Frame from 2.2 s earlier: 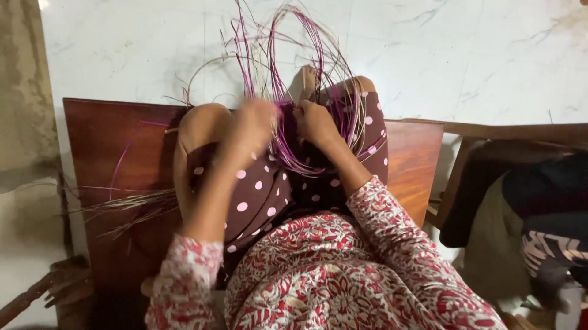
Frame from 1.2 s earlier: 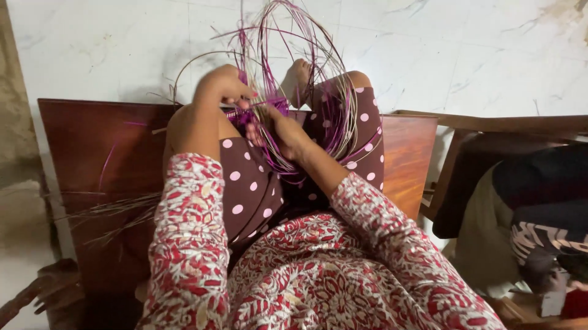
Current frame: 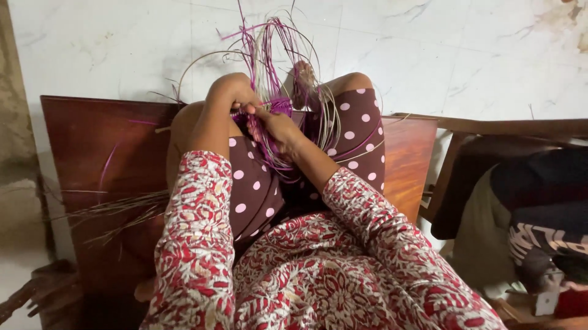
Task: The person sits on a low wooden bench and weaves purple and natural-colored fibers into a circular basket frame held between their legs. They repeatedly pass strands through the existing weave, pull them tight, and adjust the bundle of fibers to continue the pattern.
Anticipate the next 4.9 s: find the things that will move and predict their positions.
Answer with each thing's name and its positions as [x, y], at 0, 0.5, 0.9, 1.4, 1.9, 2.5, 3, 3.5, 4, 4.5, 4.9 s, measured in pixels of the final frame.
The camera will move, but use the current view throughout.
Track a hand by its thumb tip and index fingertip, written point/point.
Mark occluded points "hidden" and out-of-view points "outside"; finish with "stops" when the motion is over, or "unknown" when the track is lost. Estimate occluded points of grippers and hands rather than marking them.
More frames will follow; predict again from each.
left hand: [256, 109]/[250, 111] [266, 103]/[259, 104] [273, 100]/[264, 98] [279, 99]/[266, 93] [266, 93]/[253, 90] [260, 72]/[258, 84] [232, 90]/[230, 93] [231, 99]/[232, 101] [235, 108]/[211, 111] [209, 121]/[189, 125] [180, 127]/[166, 147]
right hand: [249, 111]/[255, 128] [254, 105]/[260, 124] [264, 111]/[264, 130] [272, 104]/[271, 121] [250, 112]/[255, 132] [293, 103]/[290, 94] [288, 106]/[286, 99] [286, 104]/[283, 95] stops

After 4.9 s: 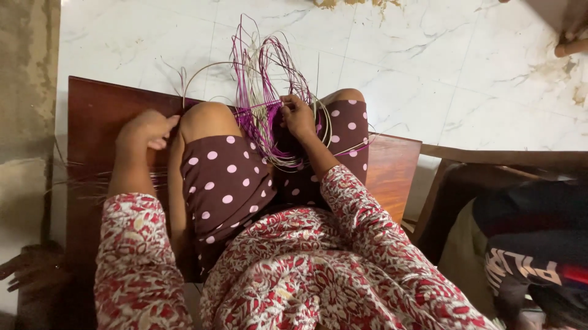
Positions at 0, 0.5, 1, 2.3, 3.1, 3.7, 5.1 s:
purple and natural fiber weaving: [261, 111] [262, 118] [258, 112] [249, 113] [250, 112] [253, 110] [256, 109]
left hand: [180, 115]/[166, 133] [273, 116]/[274, 103] [284, 134]/[286, 111] [302, 188]/[290, 186] [271, 108]/[274, 112] [280, 127]/[277, 113] [238, 97]/[228, 79]
right hand: [283, 109]/[279, 100] [275, 159]/[292, 165] [278, 170]/[293, 185] [294, 162]/[287, 148] [287, 109]/[283, 107] [277, 102]/[277, 94] [277, 101]/[275, 104]

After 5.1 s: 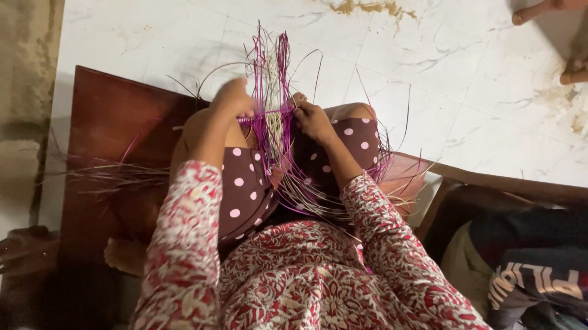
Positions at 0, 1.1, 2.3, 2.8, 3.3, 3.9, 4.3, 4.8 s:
left hand: [257, 105]/[247, 85] [265, 116]/[256, 113] [294, 96]/[288, 95] [263, 118]/[258, 124] [277, 114]/[266, 113] [266, 65]/[261, 65] [248, 98]/[240, 101] [251, 104]/[242, 107]
right hand: [294, 111]/[291, 114] [296, 115]/[292, 116] [296, 113]/[292, 115] [297, 114]/[294, 115] [296, 114]/[293, 115] [295, 112]/[293, 120] [286, 111]/[289, 114] [268, 100]/[266, 98]

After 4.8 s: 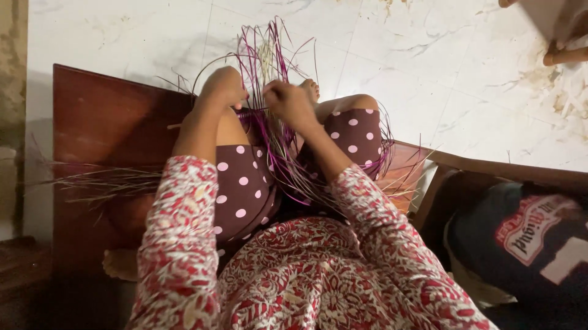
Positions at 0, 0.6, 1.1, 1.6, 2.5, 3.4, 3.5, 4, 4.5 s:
purple and natural fiber weaving: [266, 116] [266, 114] [266, 111] [265, 112] [264, 112] [268, 113] [266, 113] [274, 105] [272, 105]
left hand: [247, 99]/[238, 102] [244, 103]/[242, 102] [246, 109]/[246, 107] [250, 110]/[248, 110] [248, 110]/[250, 108] [248, 102]/[252, 103] [245, 106]/[248, 96] [244, 103]/[244, 104] [246, 104]/[245, 106]
right hand: [267, 94]/[264, 92] [239, 115]/[242, 115] [256, 90]/[252, 98] [263, 87]/[264, 85] [261, 105]/[263, 104] [249, 99]/[249, 107] [247, 101]/[250, 104] [246, 117]/[256, 110] [258, 112]/[265, 109]

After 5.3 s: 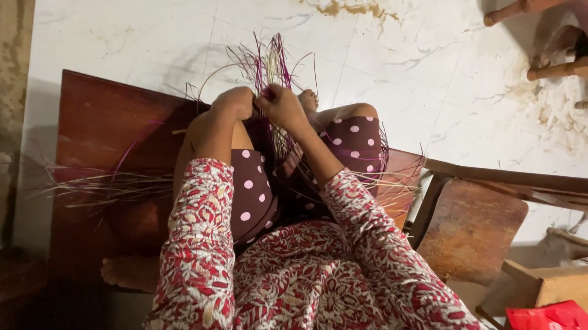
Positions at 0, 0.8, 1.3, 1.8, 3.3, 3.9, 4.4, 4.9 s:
left hand: [247, 112]/[245, 109] [251, 115]/[250, 119] [248, 109]/[250, 102] [251, 111]/[251, 118] [257, 115]/[254, 119] [257, 110]/[256, 119] [260, 107]/[257, 118] [256, 107]/[254, 103]
right hand: [256, 102]/[262, 101] [260, 108]/[261, 114] [250, 130]/[260, 130] [259, 121]/[269, 120] [267, 121]/[274, 126] [260, 125]/[272, 118] [262, 123]/[270, 123] [260, 102]/[264, 103]

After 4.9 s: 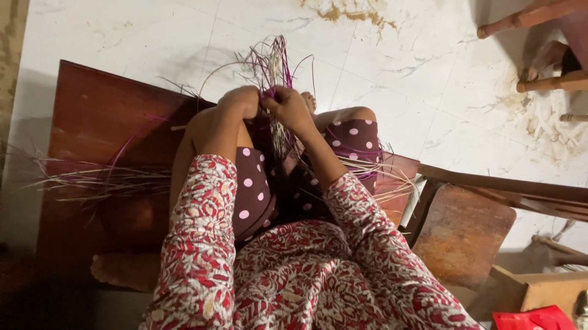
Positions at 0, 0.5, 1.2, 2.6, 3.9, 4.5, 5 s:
left hand: [256, 108]/[254, 104] [258, 111]/[255, 114] [256, 109]/[254, 104] [259, 112]/[258, 116] [266, 111]/[262, 106] [264, 112]/[261, 111] [263, 113]/[261, 116]
right hand: [262, 103]/[265, 105] [260, 131]/[272, 128] [260, 104]/[263, 107] [265, 128]/[277, 134] [259, 128]/[275, 131] [267, 127]/[278, 122] [269, 123]/[278, 127]

